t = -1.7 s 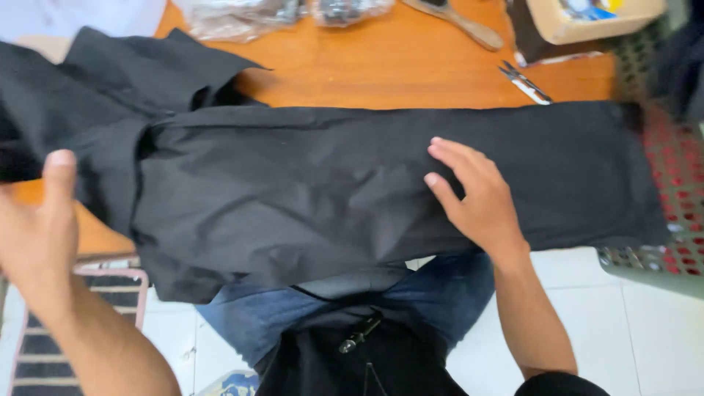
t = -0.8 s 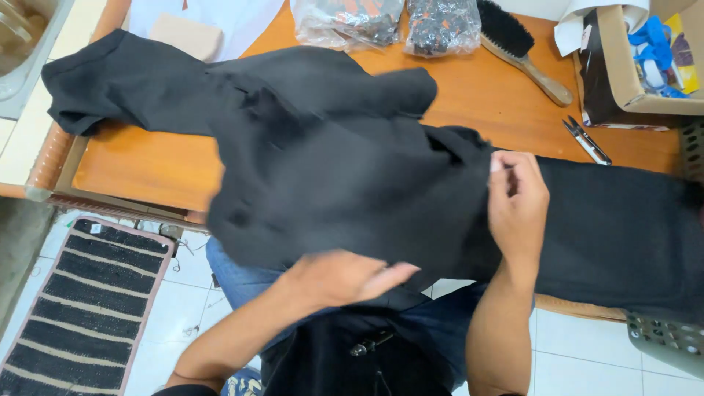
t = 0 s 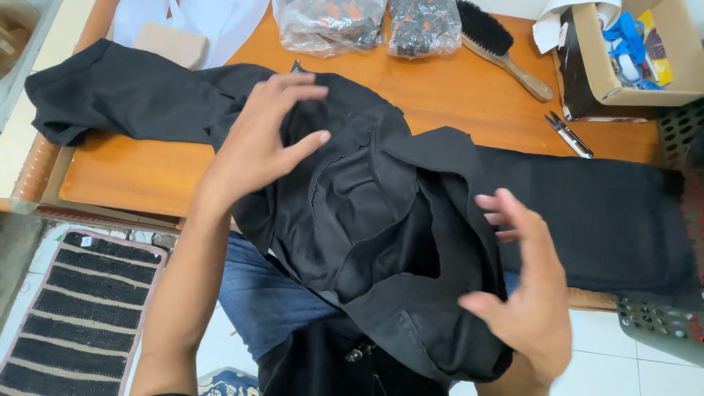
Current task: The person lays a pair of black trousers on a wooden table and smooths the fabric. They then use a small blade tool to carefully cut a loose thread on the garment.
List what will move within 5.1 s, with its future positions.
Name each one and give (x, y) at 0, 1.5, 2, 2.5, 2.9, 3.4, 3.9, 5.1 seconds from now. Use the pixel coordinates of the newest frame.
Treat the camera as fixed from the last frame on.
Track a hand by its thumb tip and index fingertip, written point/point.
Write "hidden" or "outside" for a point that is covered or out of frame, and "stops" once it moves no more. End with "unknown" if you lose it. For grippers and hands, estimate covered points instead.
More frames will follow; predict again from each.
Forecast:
black trousers: (368, 215) (439, 160) (417, 151) (412, 156) (409, 182) (402, 185) (393, 175) (405, 151)
right hand: (466, 283)/(497, 196) outside (671, 73)/(703, 62) (617, 98)/(642, 82) (434, 103)/(440, 61) (427, 129)/(426, 139) (413, 77)/(413, 76) unknown

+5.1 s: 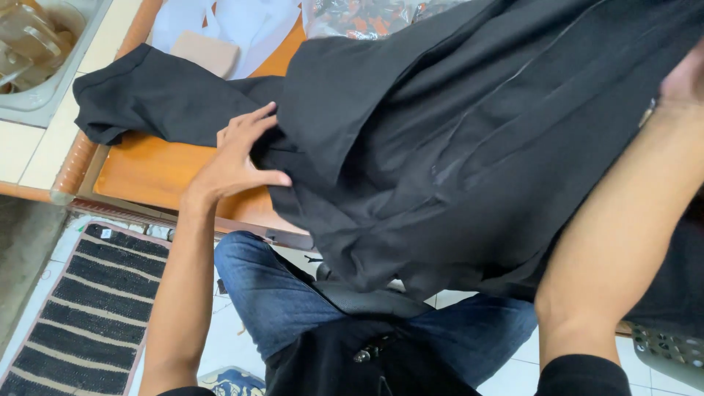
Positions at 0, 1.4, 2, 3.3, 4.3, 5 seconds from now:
black trousers: (424, 165) (467, 188) (442, 194) (440, 192) (470, 202) (456, 206)
left hand: (294, 185)/(282, 116) (337, 202)/(341, 196) (336, 90)/(330, 119) (347, 92)/(341, 104) (462, 252)/(484, 250) (343, 150)/(395, 131)

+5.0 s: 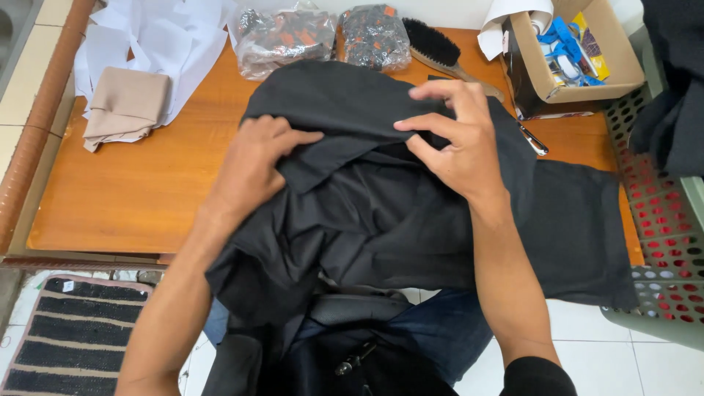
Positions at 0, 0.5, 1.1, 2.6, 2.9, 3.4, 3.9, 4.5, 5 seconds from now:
black trousers: (385, 204) (371, 203) (371, 207) (374, 196) (371, 195) (365, 195) (358, 195) (356, 182) (359, 195)
small thread snips: (532, 140) (532, 140) (532, 140) (520, 131) (526, 125) (541, 110) (378, 77) (381, 77) (386, 93)
left hand: (269, 165)/(316, 139) (242, 106)/(265, 125) (357, 165)/(337, 117) (316, 131)/(312, 122) (297, 94)/(277, 126) (306, 118)/(289, 124) (310, 126)/(302, 92) (315, 105)/(314, 99) (324, 121)/(318, 110)
right hand: (406, 126)/(401, 122) (382, 122)/(381, 140) (374, 150)/(368, 148) (517, 118)/(518, 123) (522, 132)/(528, 122) (535, 114)/(542, 111) (360, 114)/(363, 108) (357, 104)/(358, 107) (356, 118)/(363, 119)

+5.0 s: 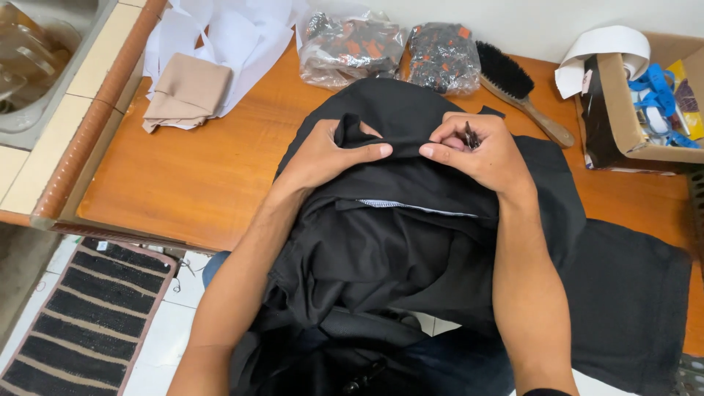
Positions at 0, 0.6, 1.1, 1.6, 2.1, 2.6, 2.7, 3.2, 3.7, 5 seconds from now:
black trousers: (412, 231) (413, 220) (410, 208) (405, 204) (406, 206) (400, 201) (400, 201) (402, 201) (402, 203) (406, 210)
small thread snips: (470, 135) (468, 129) (462, 64) (439, 89) (432, 85) (417, 94) (417, 97) (414, 102) (412, 104) (441, 126)
left hand: (392, 150)/(384, 135) (391, 141)/(386, 119) (391, 118)/(389, 96) (384, 112)/(383, 98) (376, 113)/(374, 119) (371, 109)/(371, 107) (375, 114)/(375, 108) (382, 128)/(377, 118) (381, 117)/(366, 121) (391, 125)/(391, 115)
right hand: (424, 150)/(431, 151) (425, 139)/(430, 141) (437, 75)/(432, 70) (410, 115)/(416, 111) (425, 108)/(413, 87) (424, 95)/(406, 96) (422, 97)/(406, 101) (423, 106)/(407, 104) (418, 110)/(404, 111) (417, 154)/(415, 132)

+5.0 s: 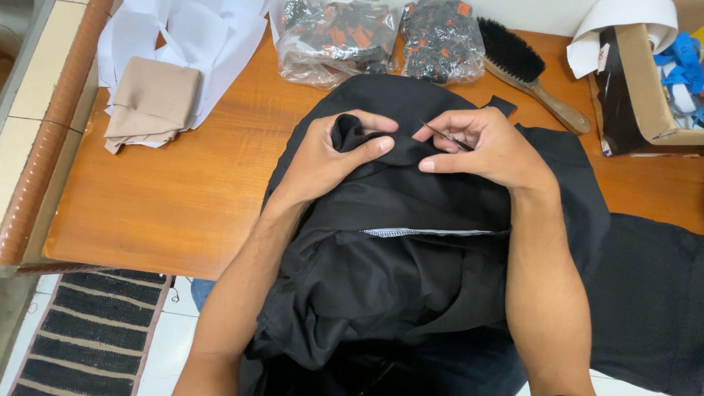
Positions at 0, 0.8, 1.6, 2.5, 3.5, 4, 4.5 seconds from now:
small thread snips: (449, 137) (446, 132) (423, 137) (438, 138) (438, 141) (437, 141) (419, 129)
left hand: (390, 141)/(388, 127) (391, 142)/(382, 136) (389, 142)/(371, 145) stops
right hand: (420, 168)/(417, 141) (416, 141)/(417, 132) (420, 149)/(414, 134) (411, 150)/(413, 126) (410, 145)/(412, 132) (409, 146)/(409, 134) (432, 124)/(415, 128)

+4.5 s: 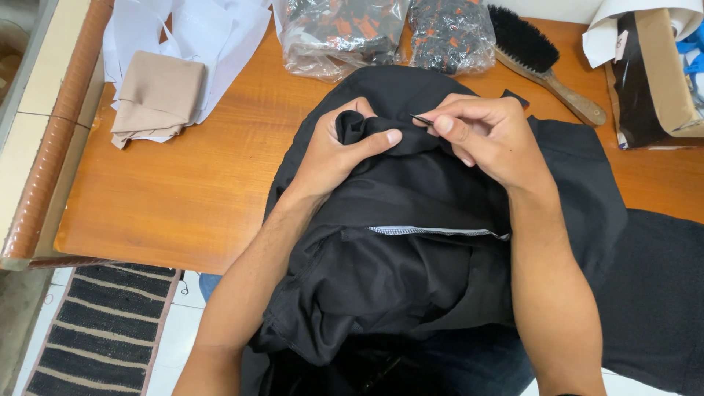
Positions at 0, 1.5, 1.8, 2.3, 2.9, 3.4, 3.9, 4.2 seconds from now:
black trousers: (412, 233) (422, 250) stops
small thread snips: (427, 122) (510, 139) (451, 122) (431, 136) (426, 136) stops
left hand: (394, 136)/(376, 138) (405, 150)/(365, 151) (396, 141)/(370, 145) (398, 144)/(370, 145) (401, 148)/(373, 150) (403, 149)/(376, 150) stops
right hand: (440, 117)/(422, 122) (477, 167)/(477, 151) (445, 102)/(428, 130) (440, 135)/(428, 138) (432, 133)/(424, 141) stops

